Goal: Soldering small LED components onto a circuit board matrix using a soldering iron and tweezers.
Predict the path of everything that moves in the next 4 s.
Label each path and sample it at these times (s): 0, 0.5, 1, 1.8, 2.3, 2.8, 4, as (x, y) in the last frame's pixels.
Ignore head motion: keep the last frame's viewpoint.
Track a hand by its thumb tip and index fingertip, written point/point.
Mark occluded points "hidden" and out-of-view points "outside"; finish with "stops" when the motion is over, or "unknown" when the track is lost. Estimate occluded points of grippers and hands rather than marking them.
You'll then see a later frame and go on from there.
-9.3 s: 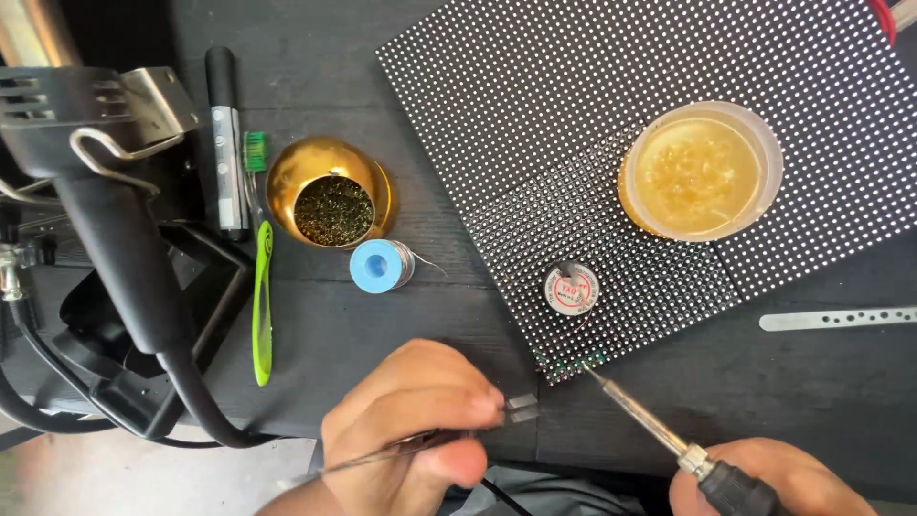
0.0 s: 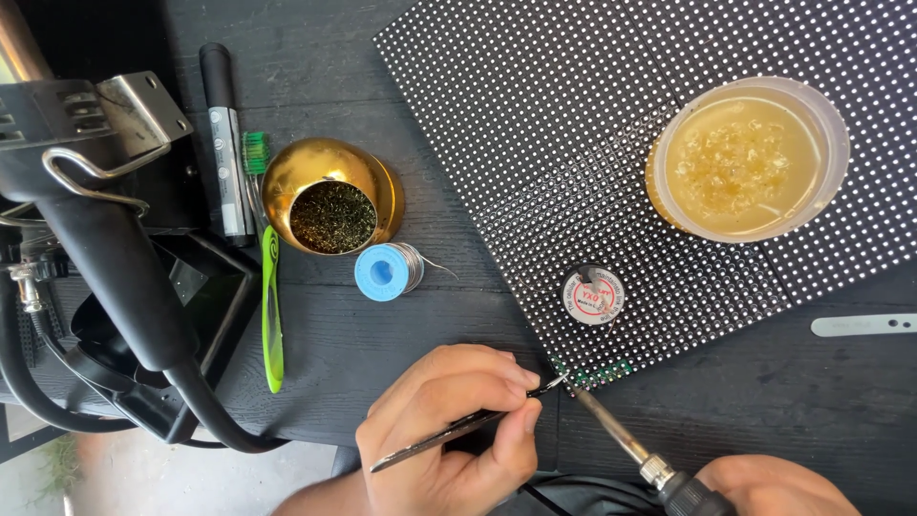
soldering iron with black handle: hidden hidden (679, 488) (700, 485) (699, 486) hidden (678, 497)
left hand: (534, 398)/(519, 396) (530, 401)/(518, 404) (534, 406)/(518, 405) (541, 408)/(527, 408) (538, 416)/(520, 410) (542, 411)/(522, 409) (547, 411)/(527, 409)

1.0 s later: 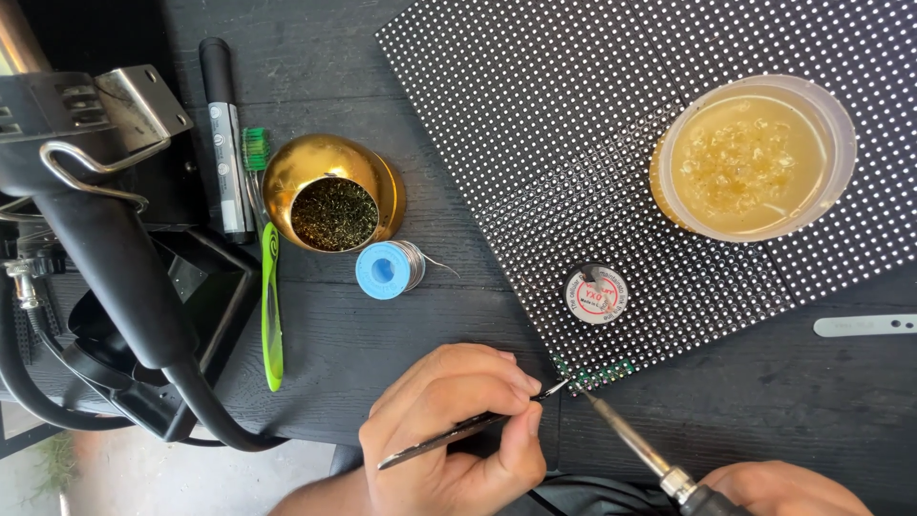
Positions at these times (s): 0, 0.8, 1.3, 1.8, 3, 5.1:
soldering iron with black handle: (679, 486) (700, 483) (700, 484) hidden (678, 495) (690, 497)
right hand: outside (714, 513)/outside outside unknown

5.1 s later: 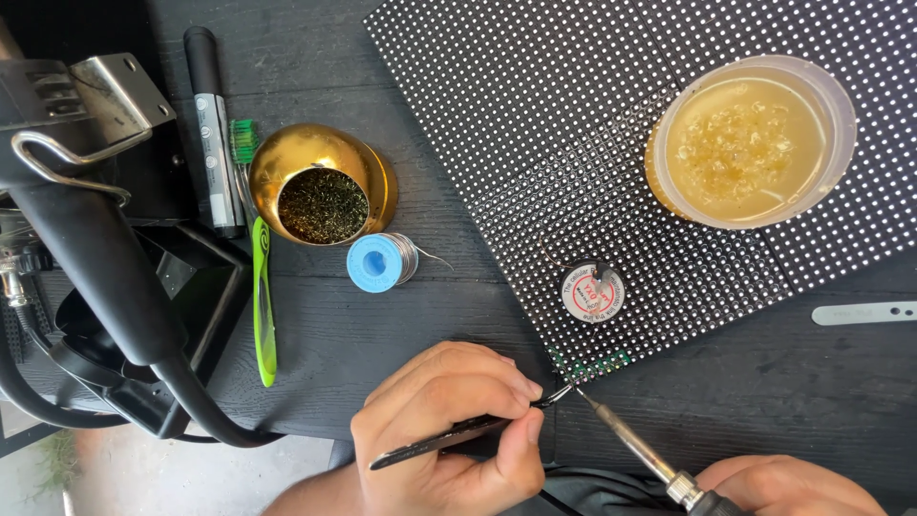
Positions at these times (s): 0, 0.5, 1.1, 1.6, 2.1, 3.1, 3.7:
right hand: outside (715, 512)/outside outside outside outside outside outside

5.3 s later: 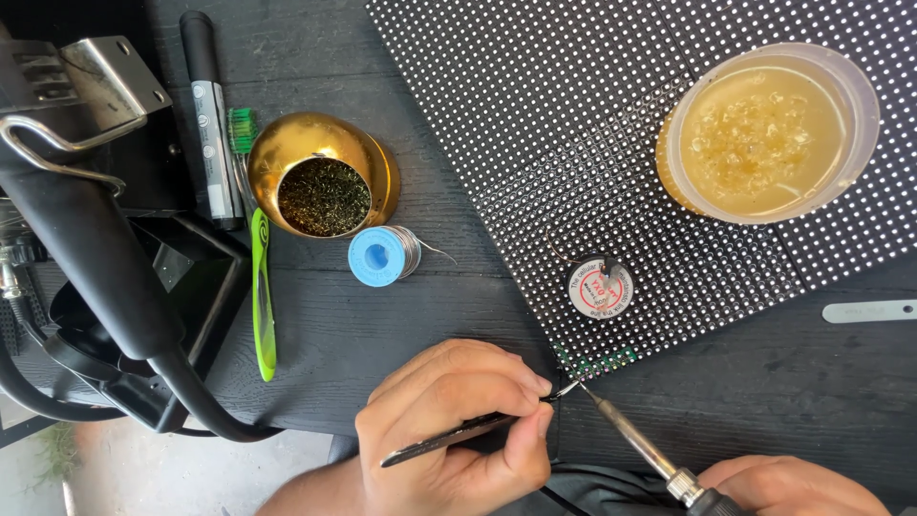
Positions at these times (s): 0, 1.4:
right hand: (708, 515)/outside outside

